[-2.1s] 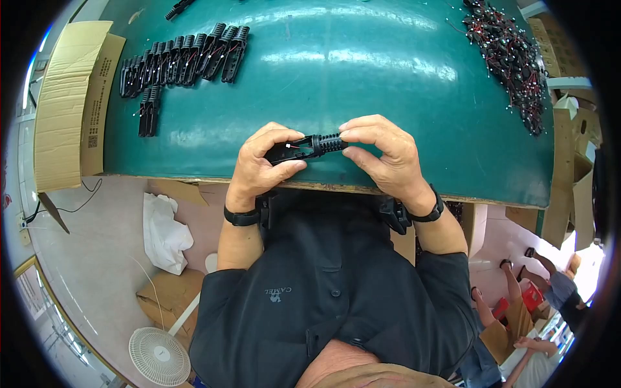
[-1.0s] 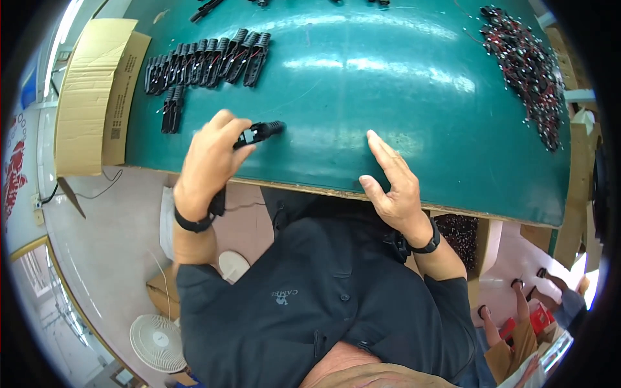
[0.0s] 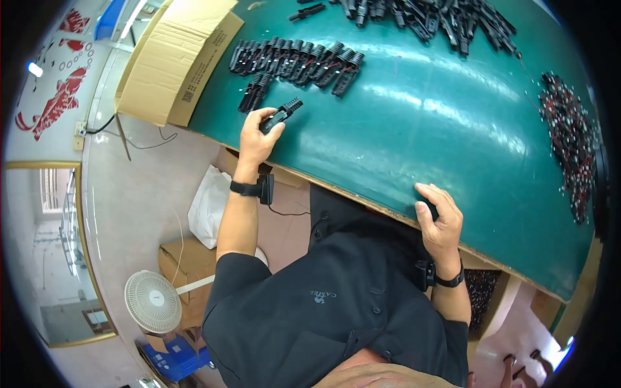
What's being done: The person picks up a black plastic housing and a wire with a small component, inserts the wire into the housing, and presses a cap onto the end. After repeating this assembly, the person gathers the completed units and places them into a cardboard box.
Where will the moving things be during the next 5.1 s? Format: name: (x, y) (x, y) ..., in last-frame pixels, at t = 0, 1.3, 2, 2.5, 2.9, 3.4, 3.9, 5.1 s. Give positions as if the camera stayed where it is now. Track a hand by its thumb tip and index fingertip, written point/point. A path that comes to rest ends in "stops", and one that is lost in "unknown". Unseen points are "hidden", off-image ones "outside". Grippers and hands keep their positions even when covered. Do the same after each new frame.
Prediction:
black plastic housing: (281, 114) (262, 93) stops
black plastic housing: hidden (464, 48) (399, 164) (383, 152) (385, 153) (386, 154) (379, 153) (359, 158)
black cap with wire: hidden hidden hidden (567, 156) (562, 168) (533, 168) (458, 168) (410, 193)
left hand: (286, 130)/(278, 115) (337, 148)/(330, 127) (393, 177)/(404, 151) (386, 166)/(386, 144) (388, 166)/(388, 143) (386, 168)/(387, 144) (386, 168)/(384, 142) (374, 168)/(359, 144)
right hand: (419, 202)/(421, 189) (462, 54)/(476, 50) (439, 180)/(442, 159) (562, 156)/(567, 155) (563, 165)/(563, 163) (534, 169)/(531, 161) (461, 168)/(456, 158) (403, 198)/(411, 196)

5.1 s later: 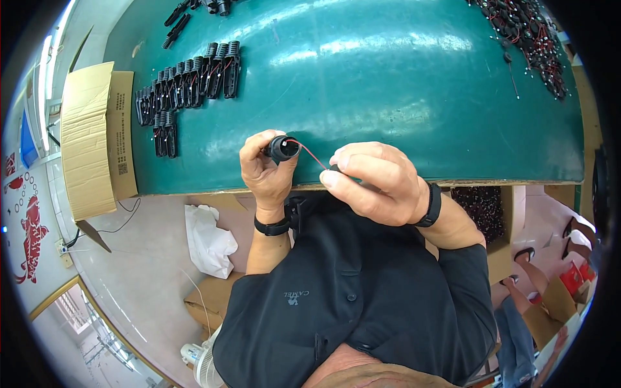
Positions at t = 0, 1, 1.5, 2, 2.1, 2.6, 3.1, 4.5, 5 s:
black plastic housing: (278, 149) (282, 149) (300, 143) (311, 145) (312, 144) (306, 146) (302, 145) (244, 133) (177, 125)
black cap with wire: (334, 169) (322, 175) (336, 139) (346, 130) (346, 130) (342, 127) (338, 124) hidden hidden
left hand: (300, 149)/(269, 137) (303, 151)/(271, 139) (309, 148)/(291, 128) (323, 154)/(311, 125) (323, 156)/(311, 125) (326, 160)/(314, 127) (321, 157)/(312, 126) (245, 138)/(241, 127) (191, 129)/(176, 129)
right hand: (333, 175)/(332, 177) (328, 181)/(317, 179) (334, 151)/(332, 127) (346, 141)/(341, 121) (348, 141)/(342, 121) (343, 140)/(336, 114) (343, 147)/(332, 112) (348, 164)/(343, 126) (353, 155)/(349, 124)

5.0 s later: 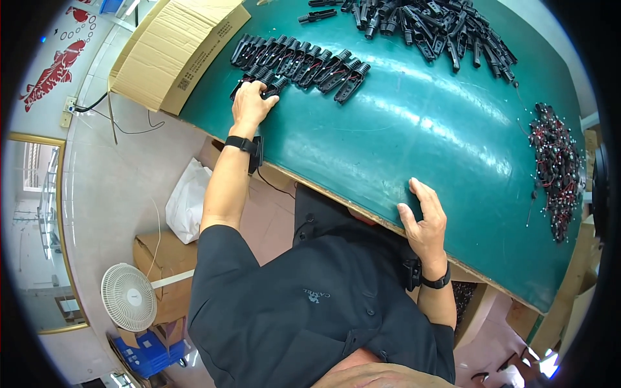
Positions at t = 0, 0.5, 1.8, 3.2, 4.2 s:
black plastic housing: hidden hidden (413, 142) (368, 156) (380, 174)
black cap with wire: hidden hidden hidden (516, 194) (463, 179)
left hand: (275, 99)/(262, 90) (272, 103)/(259, 93) (396, 165)/(397, 143) (374, 168)/(373, 141) (383, 186)/(385, 161)
right hand: (402, 204)/(414, 181) (405, 205)/(416, 183) (429, 164)/(438, 149) (513, 192)/(519, 189) (454, 180)/(466, 167)

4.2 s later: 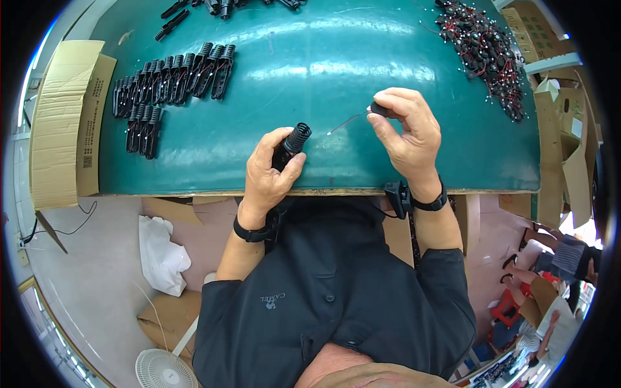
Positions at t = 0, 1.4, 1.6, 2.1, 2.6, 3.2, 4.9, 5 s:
black plastic housing: (291, 146) (291, 156) (293, 154) (298, 155) (302, 157) (304, 159) stops
black cap with wire: (379, 110) (324, 150) (327, 143) (335, 138) stops
left hand: (300, 157)/(289, 131) (301, 167)/(293, 140) (301, 164)/(293, 137) (308, 166)/(297, 139) (311, 170)/(301, 143) stops
right hand: (369, 115)/(376, 95) (335, 161)/(332, 153) (331, 152)/(332, 137) (334, 149)/(332, 127) stops

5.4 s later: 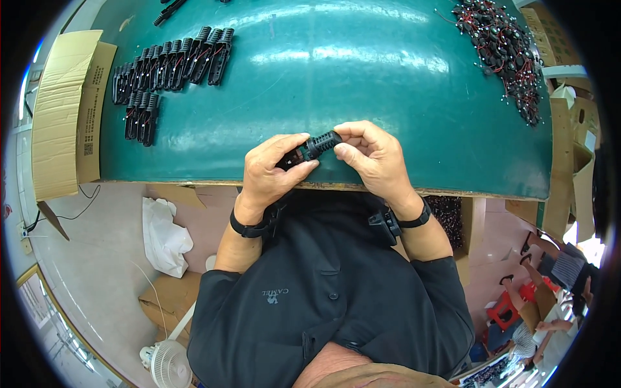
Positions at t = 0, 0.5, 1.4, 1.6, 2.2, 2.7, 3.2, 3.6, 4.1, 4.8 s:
black cap with wire: (337, 137) (337, 142) (339, 144) (340, 143) (341, 145) (344, 147) (344, 146) (345, 145) (344, 150) (342, 145)
right hand: (337, 149)/(335, 135) (344, 148)/(346, 141) (349, 148)/(348, 144) (351, 146)/(352, 142) (346, 155)/(341, 137) (348, 156)/(342, 139) (347, 156)/(342, 139) (346, 155)/(344, 139) (344, 157)/(341, 142) (345, 151)/(338, 137)

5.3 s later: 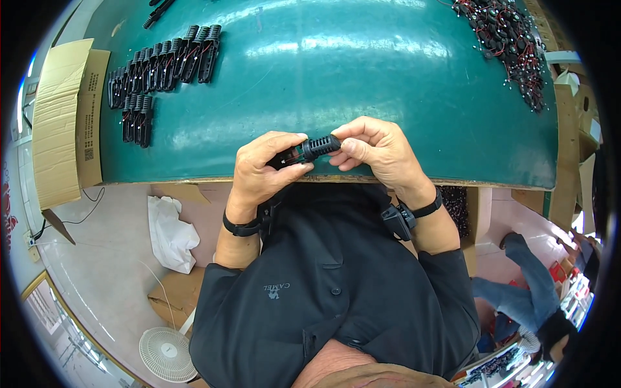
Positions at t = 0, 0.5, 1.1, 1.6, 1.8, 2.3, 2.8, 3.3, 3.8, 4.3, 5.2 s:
black plastic housing: (304, 152) (303, 152) (239, 135) (197, 126) (169, 126) (156, 125) (158, 120) (151, 120) stops
black plastic housing: hidden hidden hidden hidden hidden hidden hidden hidden outside (264, 100) (257, 119)
left hand: (307, 166)/(302, 137) (308, 166)/(304, 137) (232, 135)/(235, 129) (202, 135)/(197, 121) (177, 131)/(163, 121) (163, 140)/(152, 137) (164, 133)/(153, 133) (176, 137)/(162, 134) (244, 130)/(230, 120) (266, 123)/(259, 102) (278, 126)/(252, 100)
right hand: (342, 142)/(334, 136) (339, 145)/(332, 138) (336, 156)/(332, 138) (333, 150)/(330, 133) (340, 149)/(337, 133) (345, 143)/(341, 128) (347, 144)/(342, 129) (337, 146)/(331, 130) outside (290, 117)/(284, 89) (465, 63)/(462, 61)

